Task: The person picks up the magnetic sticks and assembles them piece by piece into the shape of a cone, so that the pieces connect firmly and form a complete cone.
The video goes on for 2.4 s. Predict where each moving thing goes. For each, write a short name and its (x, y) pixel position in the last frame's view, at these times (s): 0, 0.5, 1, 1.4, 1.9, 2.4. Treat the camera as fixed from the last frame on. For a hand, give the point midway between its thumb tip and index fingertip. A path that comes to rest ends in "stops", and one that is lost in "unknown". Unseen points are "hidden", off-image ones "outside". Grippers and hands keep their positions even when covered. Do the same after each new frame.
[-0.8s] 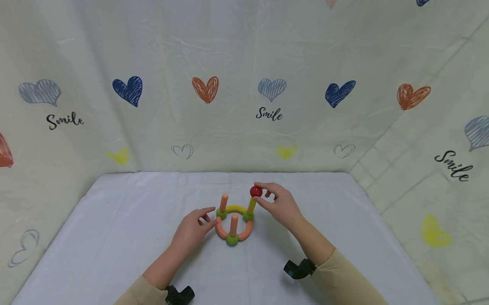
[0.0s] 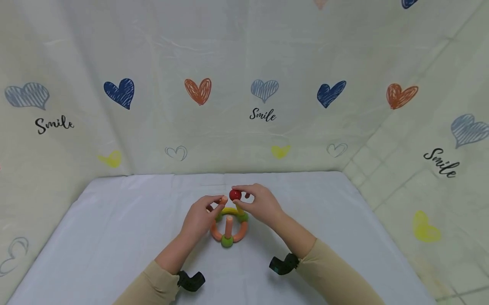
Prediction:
left hand: (230, 203) (231, 204) (229, 205) (229, 218) (236, 227) (235, 224)

